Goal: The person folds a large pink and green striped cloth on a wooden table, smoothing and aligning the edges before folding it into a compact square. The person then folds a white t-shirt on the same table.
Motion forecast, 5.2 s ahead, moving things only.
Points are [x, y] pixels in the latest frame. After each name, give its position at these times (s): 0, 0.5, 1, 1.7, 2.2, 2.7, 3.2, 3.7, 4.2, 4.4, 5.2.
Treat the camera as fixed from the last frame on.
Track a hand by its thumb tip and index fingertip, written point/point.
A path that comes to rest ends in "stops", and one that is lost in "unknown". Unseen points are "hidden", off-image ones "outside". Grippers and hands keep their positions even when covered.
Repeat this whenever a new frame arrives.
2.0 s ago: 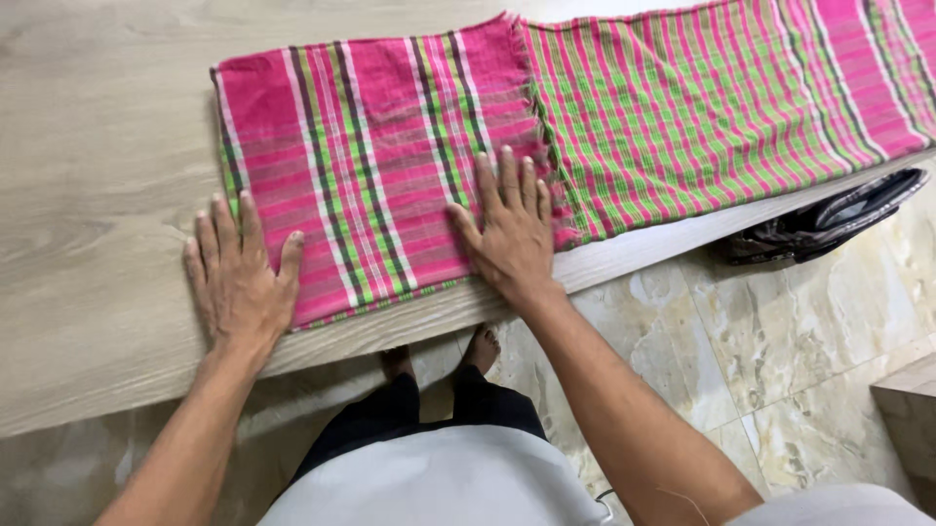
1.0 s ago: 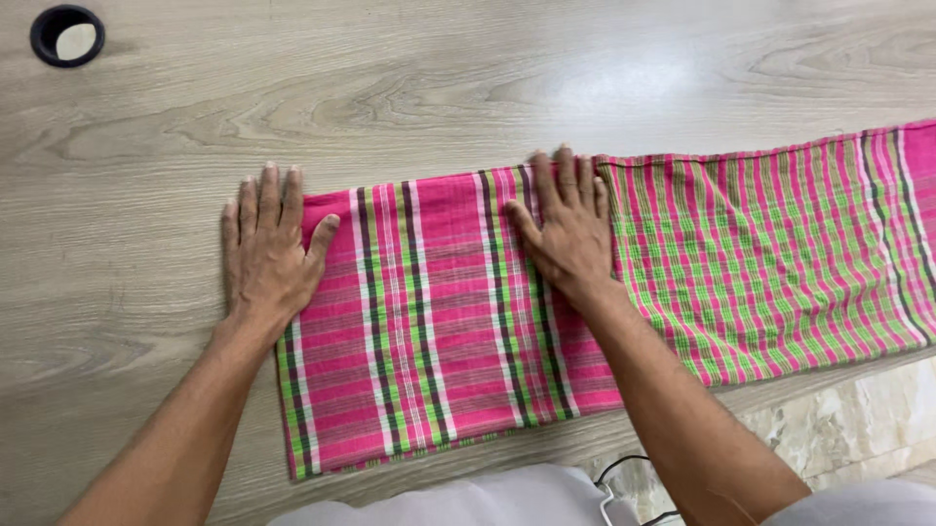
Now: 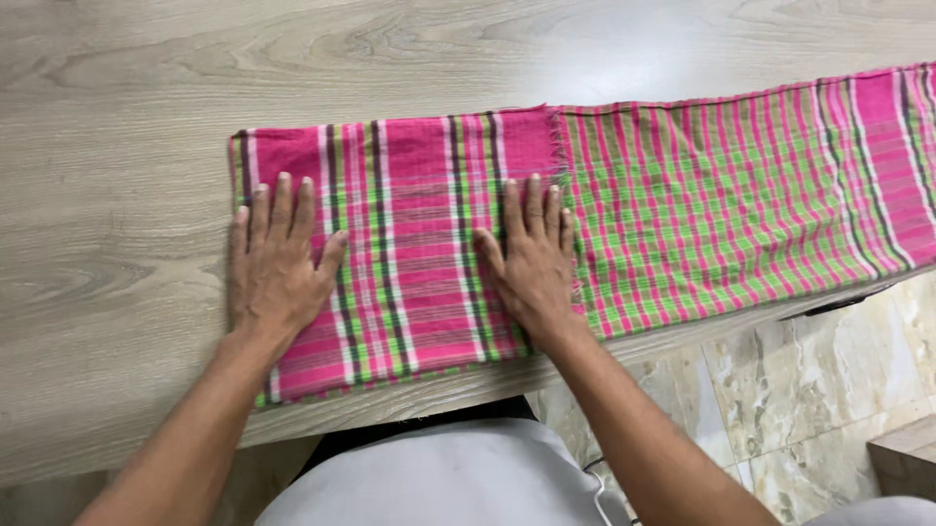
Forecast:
pink and green striped cloth: [592, 226] [592, 226] [592, 226] [651, 219] [678, 211] [657, 205] [581, 229] [619, 225] [622, 220] [628, 218] [657, 199]
left hand: [340, 237]/[300, 179] [315, 229]/[268, 180] [433, 272]/[410, 220] [570, 352]/[564, 283] [557, 300]/[557, 269] [547, 312]/[559, 280] [543, 310]/[558, 281] [570, 305]/[577, 279] [378, 343]/[367, 341] [374, 318]/[386, 320] [369, 303]/[371, 309]
right hand: [480, 231]/[518, 181] [512, 264]/[543, 209] [604, 244]/[637, 212] [581, 270]/[588, 272] [565, 248]/[553, 258] [558, 204]/[549, 209] [541, 88]/[546, 103] [604, 98]/[587, 84] [585, 156]/[581, 170] [612, 134]/[603, 150] [603, 224]/[631, 201]

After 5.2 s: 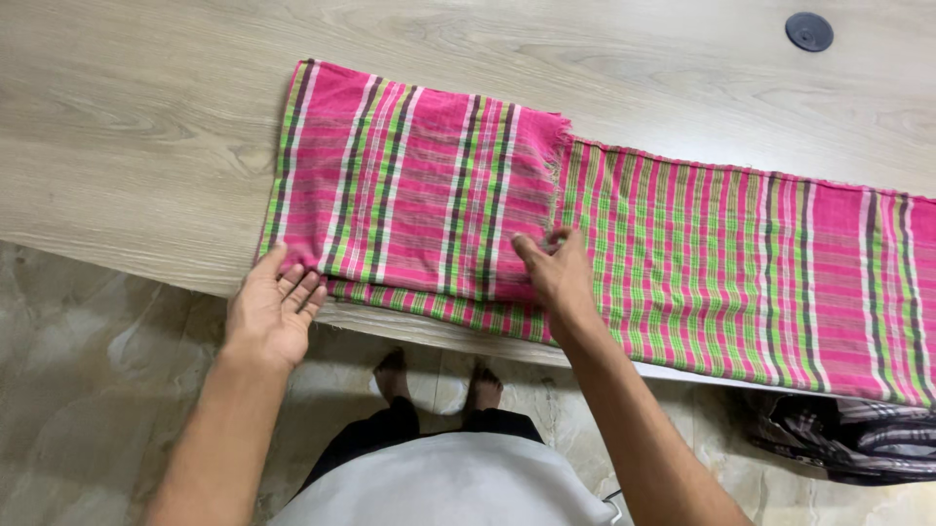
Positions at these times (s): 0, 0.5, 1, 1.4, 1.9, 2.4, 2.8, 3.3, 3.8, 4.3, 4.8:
pink and green striped cloth: [570, 226] [590, 245] [597, 244] [577, 233] [558, 213] [559, 242] [571, 251] [575, 251] [570, 249] [607, 223] [603, 235]
left hand: [280, 250]/[286, 262] [317, 257]/[332, 264] [339, 215]/[370, 227] [269, 228]/[285, 219] [219, 228]/[269, 206] [249, 248]/[272, 230] [246, 249]/[256, 228] [260, 257]/[259, 231] [207, 280]/[202, 294] [436, 148]/[437, 127] [562, 209]/[573, 176]
right hand: [516, 239]/[558, 232] [518, 236]/[512, 246] [502, 237]/[499, 237] [516, 254]/[514, 254] [541, 230]/[542, 221] [552, 209]/[550, 226] [580, 235]/[579, 230] [595, 171]/[592, 158] [566, 230]/[567, 246] [566, 224]/[562, 236] [592, 264]/[596, 283]

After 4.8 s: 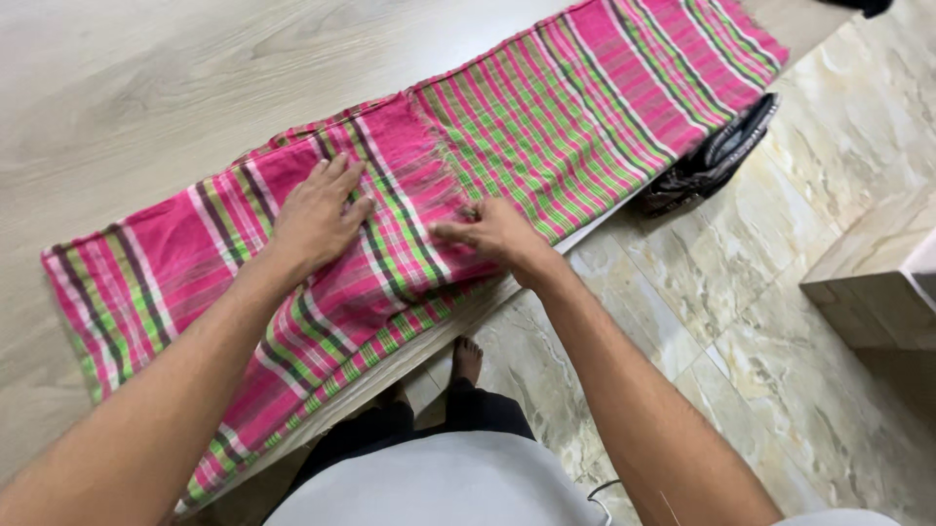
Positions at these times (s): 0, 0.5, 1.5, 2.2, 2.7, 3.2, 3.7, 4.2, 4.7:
pink and green striped cloth: [424, 197] [426, 211] [399, 212] [445, 223] stops
left hand: [375, 197]/[360, 157] [375, 188]/[356, 148] [363, 103]/[360, 98] [282, 248]/[239, 209] [117, 310]/[54, 287] [186, 284]/[127, 258] [136, 312]/[81, 284] [326, 280]/[282, 239] [356, 296]/[315, 257]
right hand: [437, 227]/[454, 236] [465, 268]/[468, 273] [482, 262]/[471, 265] [367, 235]/[377, 180] [405, 233]/[422, 181] [389, 228]/[399, 170] [442, 242]/[454, 191] [392, 275]/[400, 217] [515, 201]/[525, 151]

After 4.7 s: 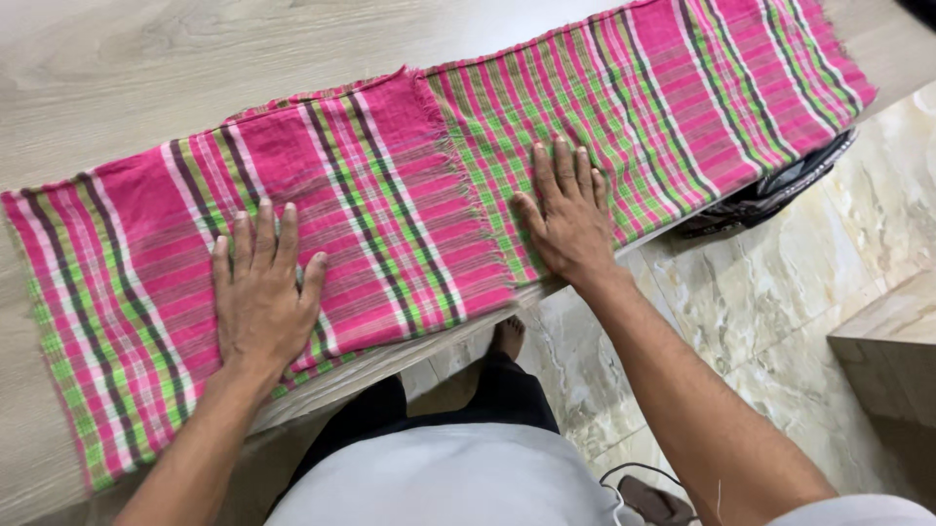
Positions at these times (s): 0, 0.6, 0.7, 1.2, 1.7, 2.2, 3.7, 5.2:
pink and green striped cloth: [439, 205] [439, 205] [439, 205] [439, 205] [439, 205] [438, 132] [389, 157] [423, 168]
left hand: [321, 262]/[285, 209] [353, 185]/[305, 147] [474, 163]/[451, 113] [565, 143]/[543, 97] [711, 144]/[699, 100] [754, 139]/[752, 109] [444, 267]/[430, 251] [381, 290]/[372, 279]
right hand: [517, 196]/[541, 143] [690, 118]/[721, 84] [640, 124]/[661, 76] [730, 77]/[753, 47] [689, 1]/outside outside outside/[375, 1] [309, 6]/outside

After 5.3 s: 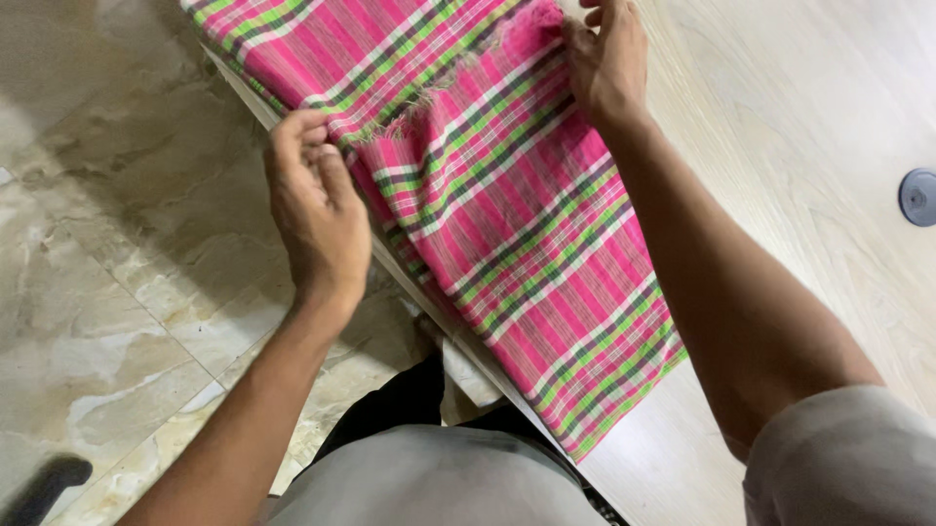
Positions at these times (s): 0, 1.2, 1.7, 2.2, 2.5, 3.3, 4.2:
left hand: [326, 144]/[320, 111] [457, 245]/[452, 181] [426, 235]/[399, 182] [465, 186]/[473, 141] [536, 145]/[551, 106] [541, 124]/[547, 81] [512, 285]/[541, 236]
right hand: [574, 21]/outside [535, 218]/[558, 166] [648, 277]/[684, 236] [658, 279]/[690, 254] [568, 195]/[606, 169] [727, 312]/[768, 315] [696, 435]/[732, 424]

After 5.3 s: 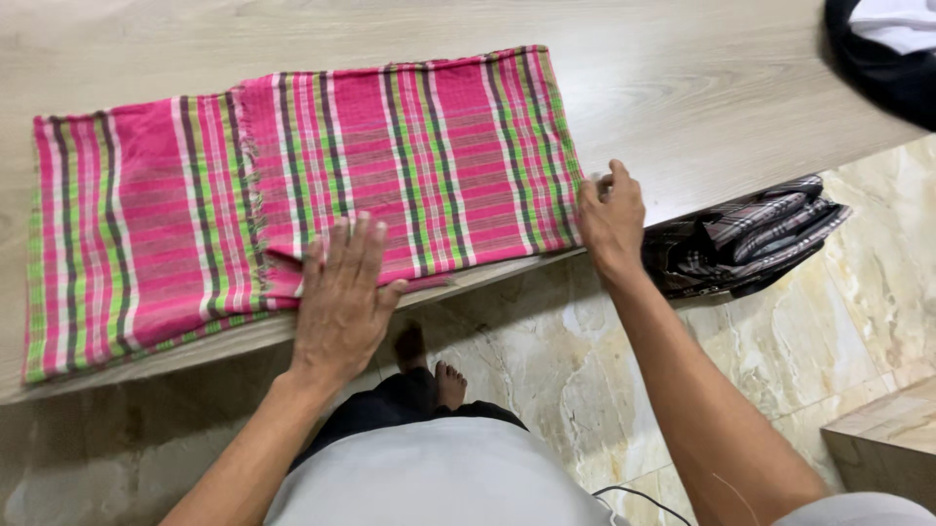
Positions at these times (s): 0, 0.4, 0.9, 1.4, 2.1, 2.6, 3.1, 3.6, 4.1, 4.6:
pink and green striped cloth: [307, 197] [325, 210] [331, 211] [245, 269] outside outside outside [20, 326] [117, 280] [107, 274]
left hand: [401, 287]/[376, 226] [517, 230]/[508, 196] [555, 229]/[532, 218] [462, 281]/[463, 283] outside outside outside outside outside outside
right hand: [585, 185]/[610, 170] [564, 174]/[564, 169] [560, 134]/[537, 166] [483, 72]/[471, 52] outside outside outside outside [126, 440]/[86, 349] [185, 401]/[122, 351]

